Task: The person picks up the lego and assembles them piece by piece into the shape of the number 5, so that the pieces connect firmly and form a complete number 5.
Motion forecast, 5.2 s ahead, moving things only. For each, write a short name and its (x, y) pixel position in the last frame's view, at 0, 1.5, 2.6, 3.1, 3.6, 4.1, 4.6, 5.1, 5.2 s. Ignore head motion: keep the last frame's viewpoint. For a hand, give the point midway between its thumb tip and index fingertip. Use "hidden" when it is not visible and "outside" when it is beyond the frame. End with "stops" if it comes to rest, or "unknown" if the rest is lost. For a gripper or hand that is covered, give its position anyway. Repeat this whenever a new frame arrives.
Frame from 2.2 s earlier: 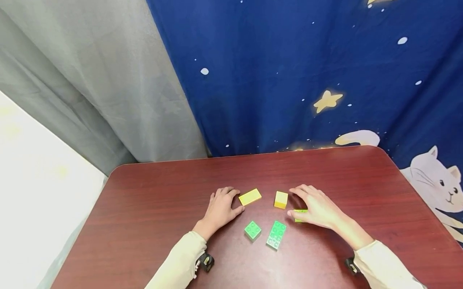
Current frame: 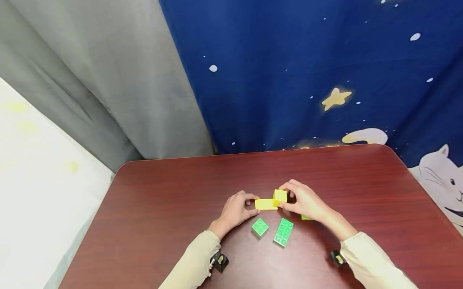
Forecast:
right hand: (276, 200) (270, 204) stops

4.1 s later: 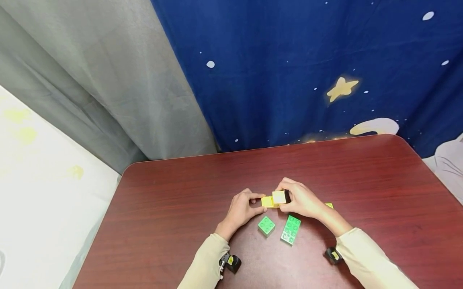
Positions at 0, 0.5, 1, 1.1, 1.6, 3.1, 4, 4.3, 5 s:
long green lego brick: (291, 230) (291, 230) (291, 230) (291, 230) (291, 230) (292, 210) (278, 190) stops
right hand: (275, 203) (275, 202) (275, 202) (275, 203) (281, 202) (296, 211) (281, 193) stops

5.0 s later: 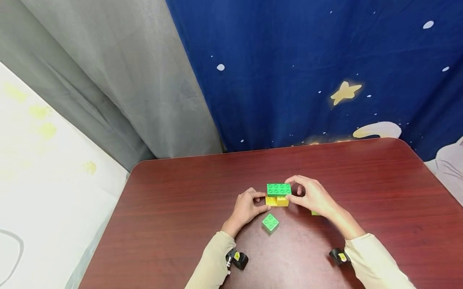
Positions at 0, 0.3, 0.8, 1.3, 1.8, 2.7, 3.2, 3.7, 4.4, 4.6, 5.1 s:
right hand: (282, 192) (282, 192) (280, 193) (280, 193) (280, 193) (280, 194) (284, 194) (295, 203) (287, 220) (280, 226) (269, 229)

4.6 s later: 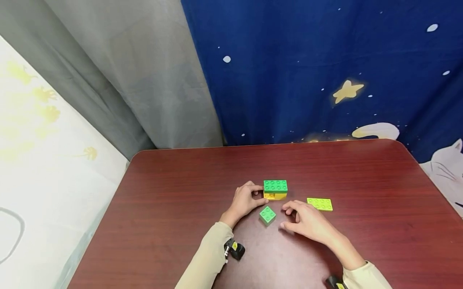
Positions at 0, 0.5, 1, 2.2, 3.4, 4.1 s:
small yellow square lego brick: (280, 195) (281, 195) (281, 195) (282, 197) (282, 201) (281, 205)
small green square lego brick: (268, 215) (268, 215) (268, 215) (270, 219) (289, 217) (289, 196)
right hand: (277, 219) (267, 222) (267, 220) (270, 226) (288, 223) (287, 203)

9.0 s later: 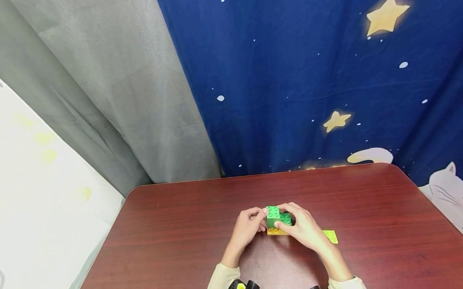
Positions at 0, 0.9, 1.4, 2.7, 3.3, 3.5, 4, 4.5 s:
right hand: (271, 219) (271, 219) (271, 219) (271, 219) (271, 218) (271, 218) (271, 219) (285, 219)

